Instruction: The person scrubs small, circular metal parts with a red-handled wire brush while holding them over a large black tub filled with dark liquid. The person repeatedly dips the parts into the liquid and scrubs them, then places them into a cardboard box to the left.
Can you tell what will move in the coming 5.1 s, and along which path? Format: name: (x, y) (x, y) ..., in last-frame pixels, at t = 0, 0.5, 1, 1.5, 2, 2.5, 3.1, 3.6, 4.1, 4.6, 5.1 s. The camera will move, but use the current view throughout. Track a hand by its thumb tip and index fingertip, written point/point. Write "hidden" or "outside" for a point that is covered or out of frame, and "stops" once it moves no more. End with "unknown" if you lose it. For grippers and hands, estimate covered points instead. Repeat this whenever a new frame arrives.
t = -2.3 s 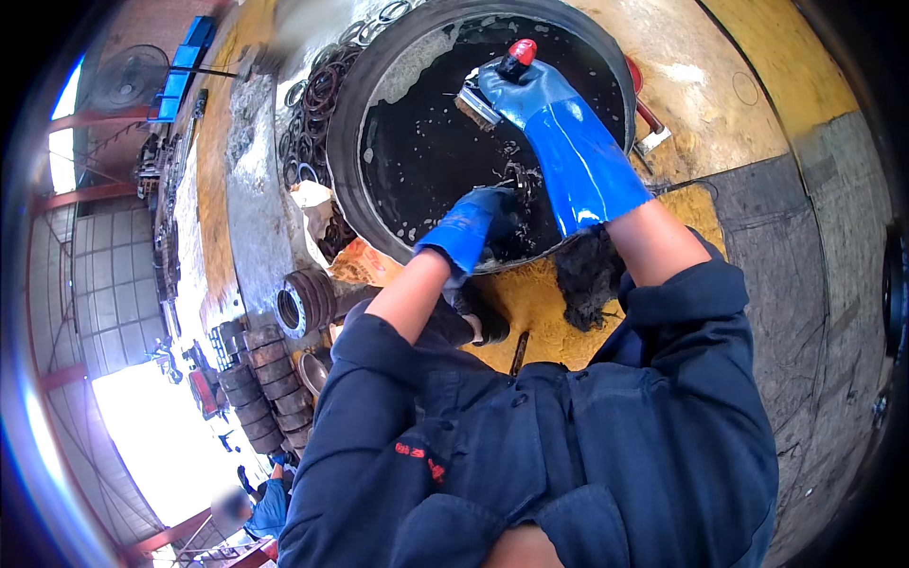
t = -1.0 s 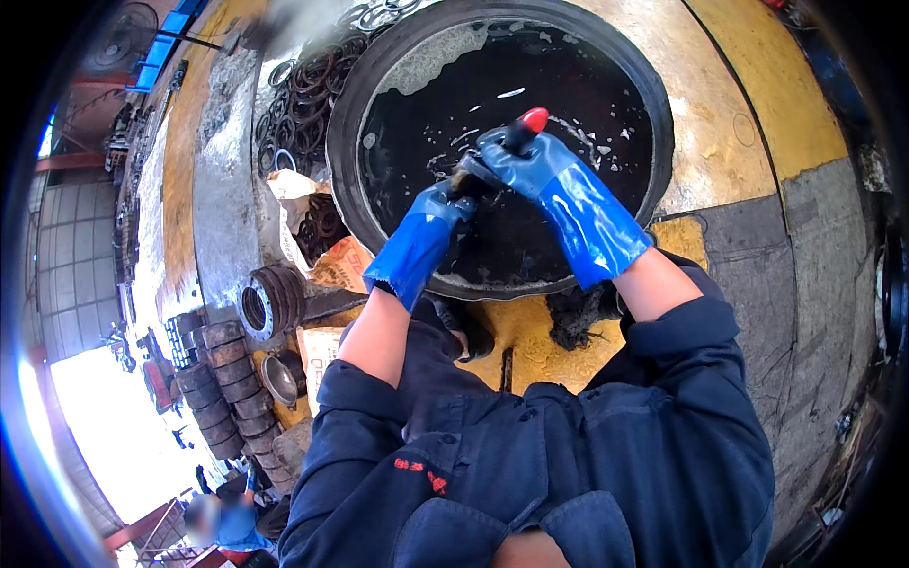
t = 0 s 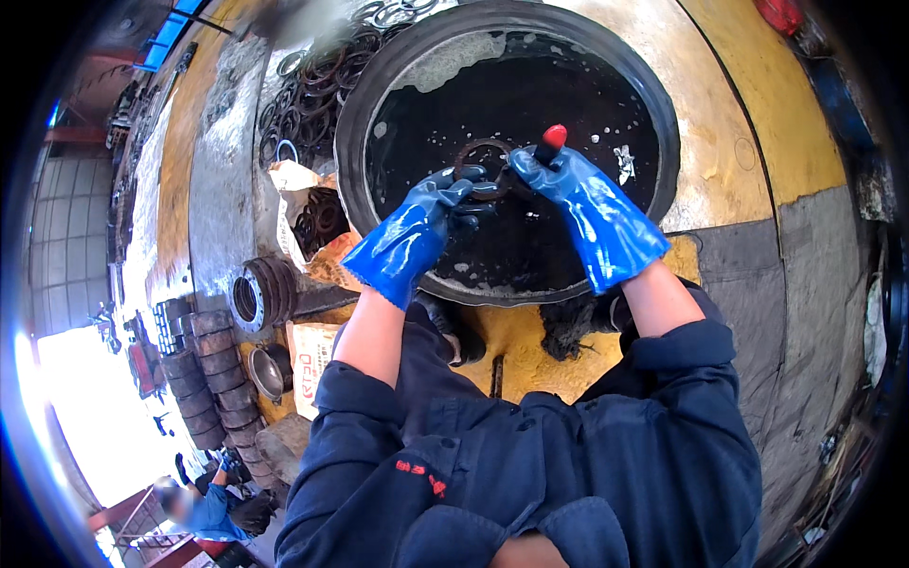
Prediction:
red-handled wire brush: (534, 165) (507, 201) (496, 178) (494, 172) (545, 168) (502, 173) (502, 193) (511, 178) (518, 150) (529, 168) (509, 178)
dark metal ring: (484, 168) (477, 191) (461, 181) (470, 180) (462, 181) (466, 183) (464, 184) (464, 186) (469, 186) (466, 173) (461, 179)
left hand: (470, 179)/(482, 172) (462, 186)/(480, 191) (457, 187)/(470, 179) (462, 178)/(470, 175) (459, 177)/(462, 173) (443, 196)/(460, 175) (448, 177)/(468, 175) (447, 178)/(466, 177) (450, 180)/(464, 176) (460, 173)/(465, 172) (459, 177)/(469, 176)
right hand: (514, 158)/(518, 163) (502, 201)/(497, 192) (474, 189)/(464, 171) (493, 175)/(486, 159) (530, 158)/(537, 170) (487, 175)/(485, 178) (501, 195)/(499, 179) (498, 178)/(503, 170) (503, 147)/(504, 156) (519, 165)/(528, 177) (493, 183)/(506, 173)

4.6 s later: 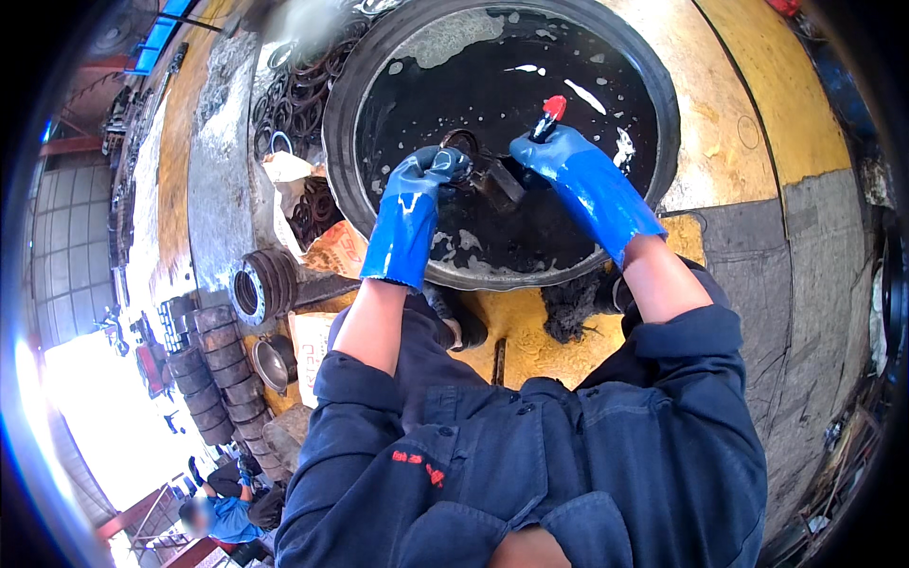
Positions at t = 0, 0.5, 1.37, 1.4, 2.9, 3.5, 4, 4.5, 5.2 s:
red-handled wire brush: (524, 148) (503, 158) (549, 115) (552, 112) (558, 91) (550, 94) (523, 130) (544, 140) (486, 177)
dark metal ring: (459, 155) (454, 161) (458, 135) (458, 135) hidden hidden hidden hidden hidden
left hand: (452, 155)/(458, 154) (450, 159)/(461, 158) (470, 167)/(464, 147) (471, 168)/(465, 147) (540, 217)/(520, 186) (526, 226)/(528, 213) (446, 172)/(455, 171) (465, 172)/(470, 165) (435, 171)/(451, 165)
right hand: (513, 145)/(524, 157) (487, 164)/(500, 153) (536, 105)/(538, 109) (540, 96)/(542, 102) (541, 87)/(545, 102) (537, 91)/(545, 101) (507, 133)/(509, 136) (522, 139)/(533, 148) (474, 196)/(467, 179)

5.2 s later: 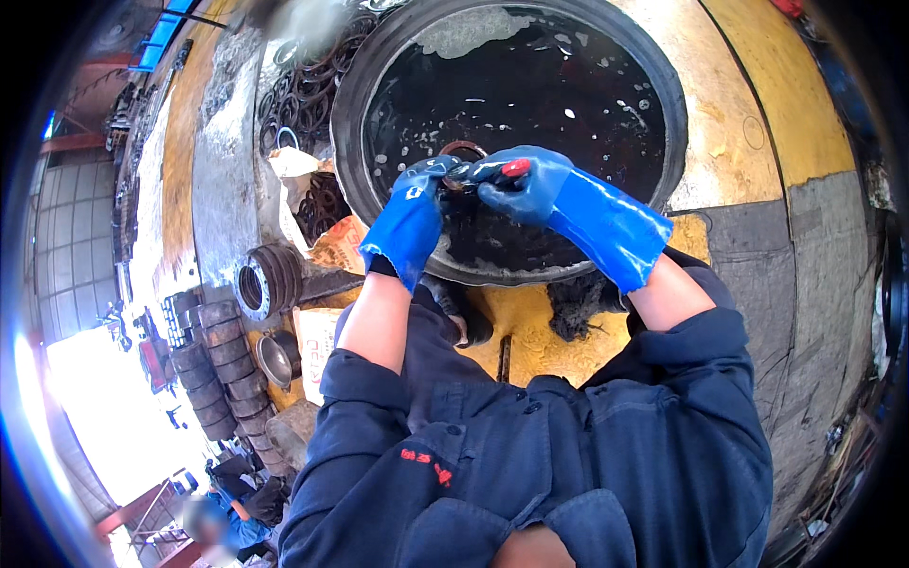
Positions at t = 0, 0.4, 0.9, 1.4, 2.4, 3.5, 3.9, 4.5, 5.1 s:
red-handled wire brush: (493, 173) (503, 166) (496, 173) (527, 151) (541, 140) (530, 141) (532, 137) (511, 183) (492, 155)
reddish-brown metal ring: (462, 165) (453, 163) (463, 164) (475, 152) (464, 162) (458, 158) (460, 149) (476, 172) (465, 164)
left hand: (442, 167)/(458, 162) (441, 172)/(455, 163) (462, 164)/(462, 164) (464, 153)/(461, 145) (457, 160)/(453, 156) (451, 156)/(455, 155) (434, 150)/(445, 146) (462, 173)/(482, 168) (462, 167)/(469, 158)
right hand: (481, 192)/(474, 175) (490, 179)/(486, 167) (489, 173)/(477, 149) (512, 135)/(507, 156) (527, 147)/(546, 140) (508, 135)/(507, 144) (508, 138)/(518, 140) (505, 179)/(502, 174) (485, 158)/(476, 142)

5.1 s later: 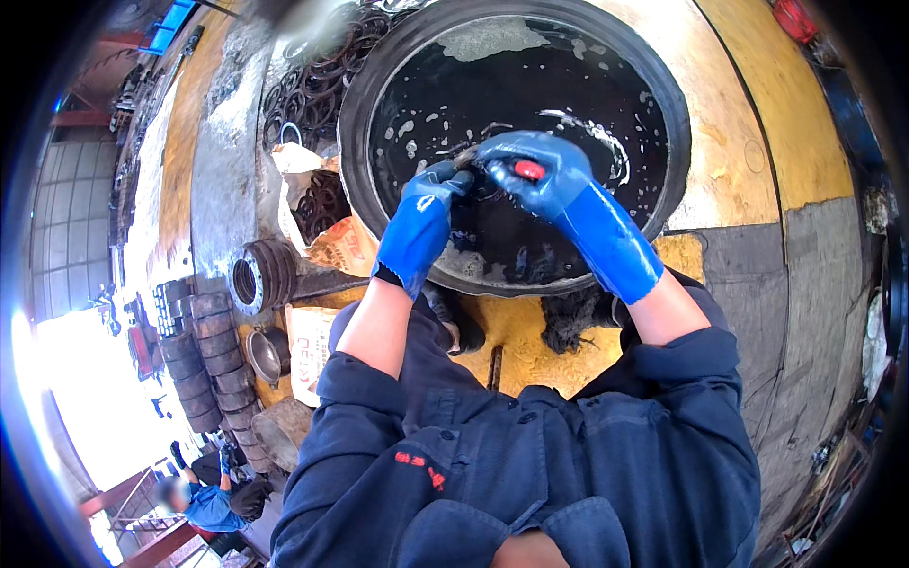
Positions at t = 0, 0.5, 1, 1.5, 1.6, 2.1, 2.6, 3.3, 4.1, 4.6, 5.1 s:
red-handled wire brush: (501, 166) (521, 154) (533, 163) (536, 148) (525, 153) (513, 180) (518, 169) (540, 150) (522, 161) (576, 123) (560, 119)
reddish-brown metal ring: (473, 173) (479, 171) (475, 166) (483, 165) (478, 172) (467, 173) (467, 175) (478, 170) (466, 164) (493, 148) hidden
left hand: (470, 175)/(476, 167) (467, 169)/(475, 168) (469, 165)/(469, 161) (482, 173)/(489, 166) (467, 167)/(479, 161) (449, 171)/(464, 167) (448, 167)/(464, 166) (465, 165)/(474, 167) (465, 164)/(469, 160) (499, 183)/(500, 164) (304, 172)/(282, 159)
right hand: (494, 169)/(486, 152) (510, 160)/(503, 140) (519, 161)/(526, 168) (521, 140)/(517, 150) (507, 151)/(506, 159) (510, 187)/(512, 169) (507, 174)/(508, 160) (519, 152)/(522, 163) (502, 170)/(509, 160) (547, 121)/(548, 112) (547, 115)/(548, 106)

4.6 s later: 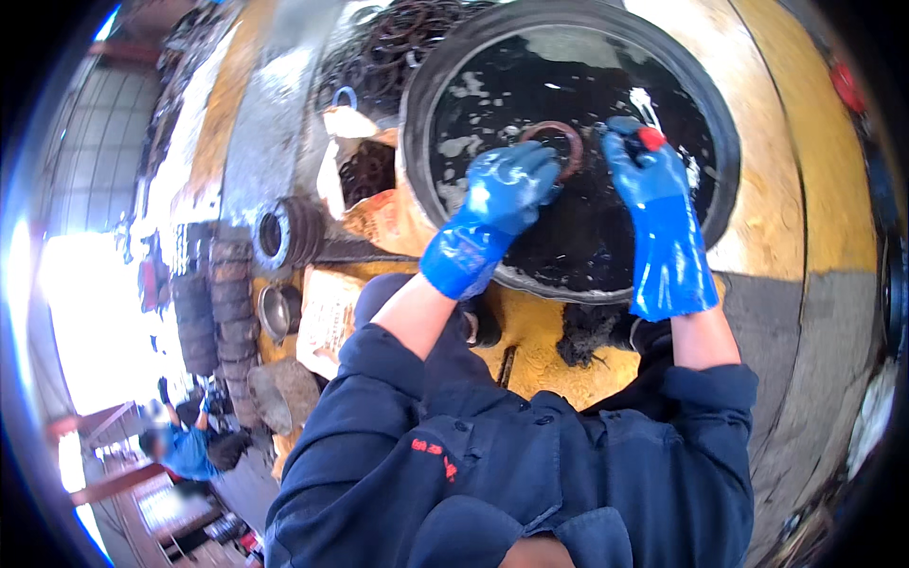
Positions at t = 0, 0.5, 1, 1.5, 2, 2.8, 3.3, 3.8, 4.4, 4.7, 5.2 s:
red-handled wire brush: (633, 142) (620, 136) (633, 125) (635, 125) (628, 139) (587, 175) (574, 172) (567, 210) (593, 177) (591, 179) (585, 188)
black metal ring: hidden hidden hidden hidden (556, 226) (534, 202) (528, 187) (526, 186) (519, 165) (533, 184) (547, 187)
left hand: (550, 185)/(555, 166) (357, 137)/(336, 121) (568, 215)/(553, 180) (591, 258)/(590, 234) (552, 232)/(557, 215) (529, 203)/(531, 201) (521, 159)/(535, 177) (514, 180)/(517, 189) (514, 159)/(518, 163) (522, 178)/(527, 180) (536, 176)/(545, 174)
right hand: (607, 135)/(609, 126) (609, 129)/(610, 121) (619, 123)/(626, 120) (625, 126)/(631, 121) (616, 138)/(623, 148) (571, 178)/(576, 185) (557, 169)/(552, 176) (564, 216)/(558, 200) (575, 166)/(573, 174) (573, 180)/(582, 181) (571, 201)/(579, 196)

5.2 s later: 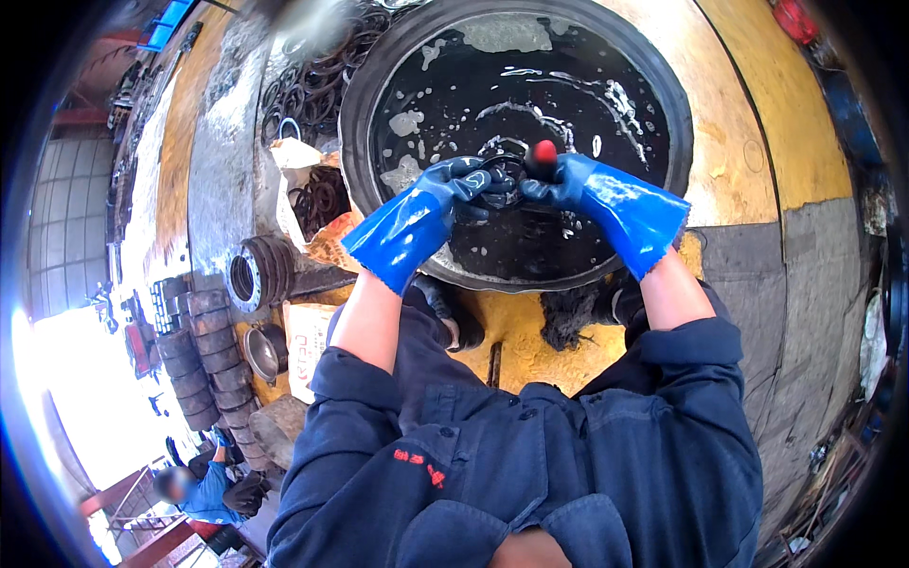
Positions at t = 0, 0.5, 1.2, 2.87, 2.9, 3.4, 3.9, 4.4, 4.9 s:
red-handled wire brush: (538, 173) (518, 191) (529, 152) (516, 160) (513, 161) (513, 181) (512, 176) (545, 148) (530, 137)
black metal ring: (498, 180) (488, 187) (484, 172) hidden hidden hidden hidden (475, 176) (470, 164)
right hand: (526, 189)/(534, 182) (514, 185)/(524, 188) (520, 155)/(516, 138) (500, 158)/(496, 158) (496, 164)/(492, 160) (516, 187)/(521, 172) (505, 183)/(501, 163) (528, 150)/(532, 142) (518, 137)/(518, 126)

